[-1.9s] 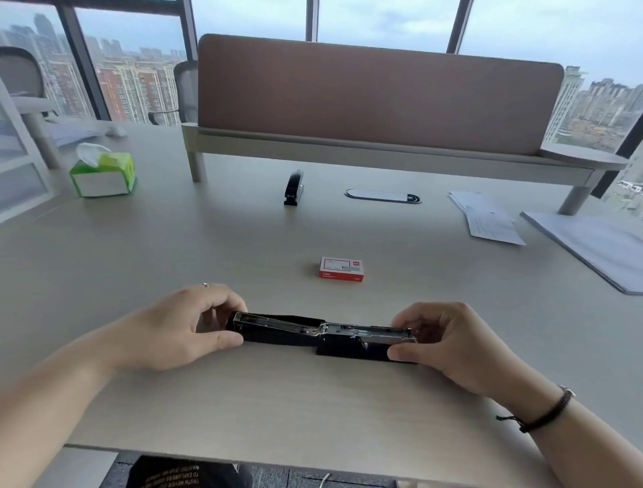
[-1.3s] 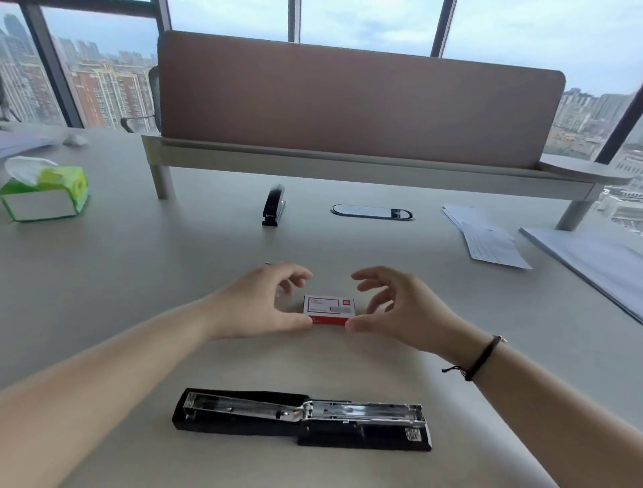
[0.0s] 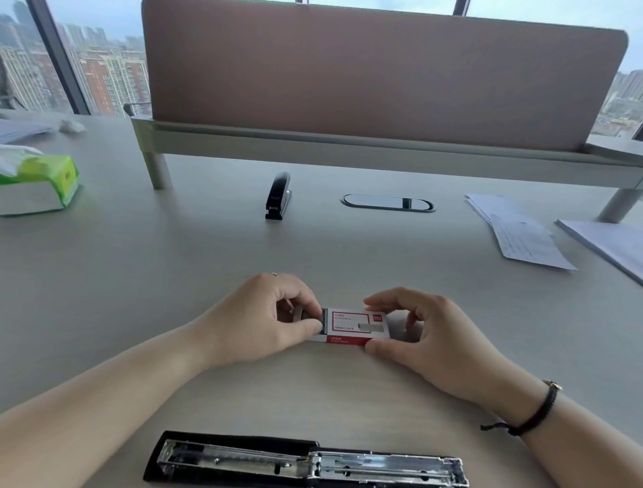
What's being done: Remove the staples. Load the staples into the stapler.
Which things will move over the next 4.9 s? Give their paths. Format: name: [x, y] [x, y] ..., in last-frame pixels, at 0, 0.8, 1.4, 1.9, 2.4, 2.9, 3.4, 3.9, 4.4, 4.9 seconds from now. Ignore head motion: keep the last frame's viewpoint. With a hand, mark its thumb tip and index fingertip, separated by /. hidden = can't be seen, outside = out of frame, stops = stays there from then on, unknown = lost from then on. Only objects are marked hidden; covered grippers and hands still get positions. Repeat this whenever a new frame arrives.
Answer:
large black stapler: [307, 465] [307, 465] [307, 465] [307, 465] [307, 465] [307, 465] [307, 465] [368, 473] [374, 472] [374, 472]
small strip of staples: [312, 323] [312, 319] [289, 287] hidden hidden hidden [424, 371] [463, 477] [455, 479] [455, 483]
left hand: [320, 327]/[322, 322] [315, 320]/[315, 320] [295, 292]/[292, 297] [315, 301]/[312, 305] [322, 316]/[320, 315] [342, 330]/[338, 331] [347, 368]/[339, 361] outside/[425, 461] outside/[425, 468] outside/[425, 461]
right hand: [368, 348]/[362, 309] [368, 346]/[363, 306] [368, 346]/[366, 304] [353, 343]/[351, 307] [357, 319]/[359, 305] [338, 343]/[338, 337] [417, 387]/[420, 383] outside/[451, 483] outside/[441, 481] outside/[462, 468]

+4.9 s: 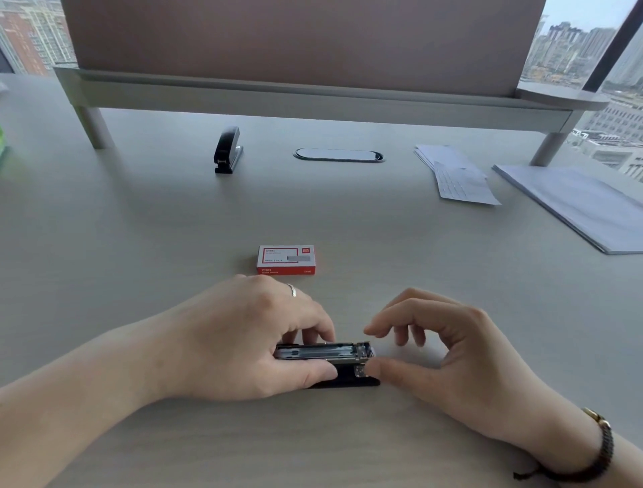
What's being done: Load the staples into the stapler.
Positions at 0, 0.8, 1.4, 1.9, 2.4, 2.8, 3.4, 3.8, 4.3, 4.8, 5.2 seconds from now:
large black stapler: [303, 362] [306, 362] [290, 364] [260, 363] [288, 354] [315, 352] [307, 343] [315, 348] [318, 355] [322, 356] hidden
left hand: [341, 373]/[340, 344] [343, 374]/[340, 338] [309, 394]/[326, 323] [187, 414]/[181, 372] [279, 364]/[296, 277] [342, 374]/[348, 336] [323, 355]/[331, 318] [336, 366]/[354, 335] [340, 374]/[369, 341] [349, 368]/[359, 322] [420, 126]/[422, 132]
right hand: [369, 375]/[366, 342] [352, 387]/[350, 363] [353, 386]/[357, 340] [342, 388]/[351, 374] [341, 394]/[344, 357] [344, 391]/[350, 359] [342, 388]/[349, 357] [343, 387]/[355, 356] [367, 342]/[365, 340] [379, 331]/[363, 321] [486, 176]/[485, 181]

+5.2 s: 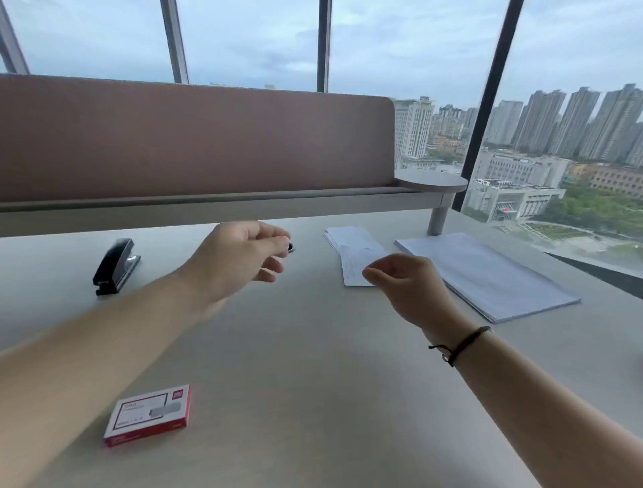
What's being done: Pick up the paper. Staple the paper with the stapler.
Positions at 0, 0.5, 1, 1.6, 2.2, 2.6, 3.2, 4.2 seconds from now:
white paper slip with dashed lines: [362, 266] [364, 265] [365, 267] [361, 268] [374, 225] [306, 370] outside outside
left hand: [286, 243]/[291, 246] [350, 266]/[346, 265] [344, 261]/[342, 256] [343, 258]/[339, 252] [360, 211]/[349, 210] [280, 315]/[260, 332] [226, 468]/outside [259, 459]/outside
right hand: [365, 274]/[366, 278] [368, 279]/[374, 275] [369, 279]/[375, 277] [367, 277]/[374, 278] [393, 225]/[404, 220] [348, 356]/[337, 354] outside outside

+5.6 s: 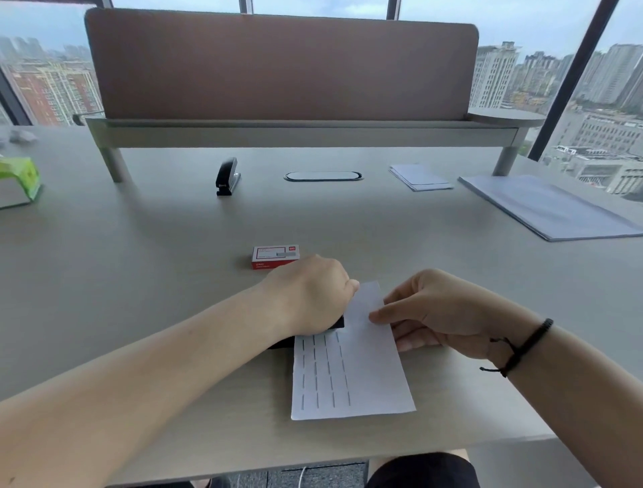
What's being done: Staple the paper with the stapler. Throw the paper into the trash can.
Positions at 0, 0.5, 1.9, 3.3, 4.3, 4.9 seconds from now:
white paper slip with dashed lines: [350, 357] [349, 356] [392, 292] outside outside outside
left hand: [357, 273]/[325, 299] [358, 275]/[326, 301] [333, 245]/[345, 228] outside outside outside
right hand: [372, 321]/[368, 327] [364, 327]/[361, 331] [408, 280]/[394, 280] outside outside outside

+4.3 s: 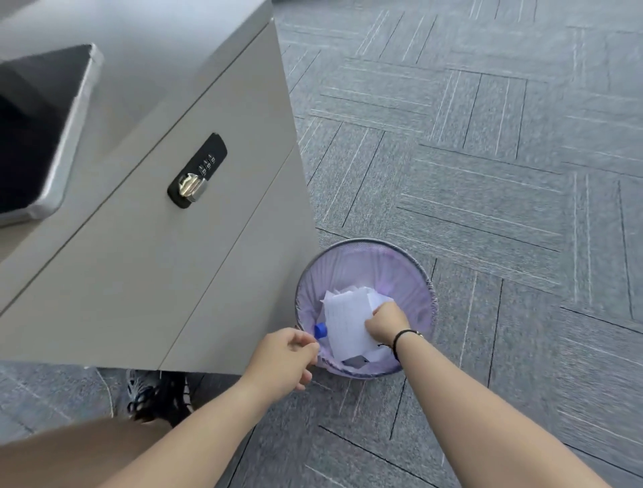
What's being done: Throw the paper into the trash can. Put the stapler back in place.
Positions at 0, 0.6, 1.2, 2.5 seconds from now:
white paper slip with dashed lines: [352, 322] [272, 457] hidden hidden
left hand: [313, 344]/[317, 345] [228, 317]/[239, 305] unknown
right hand: [376, 323]/[370, 328] [288, 302]/[290, 287] unknown

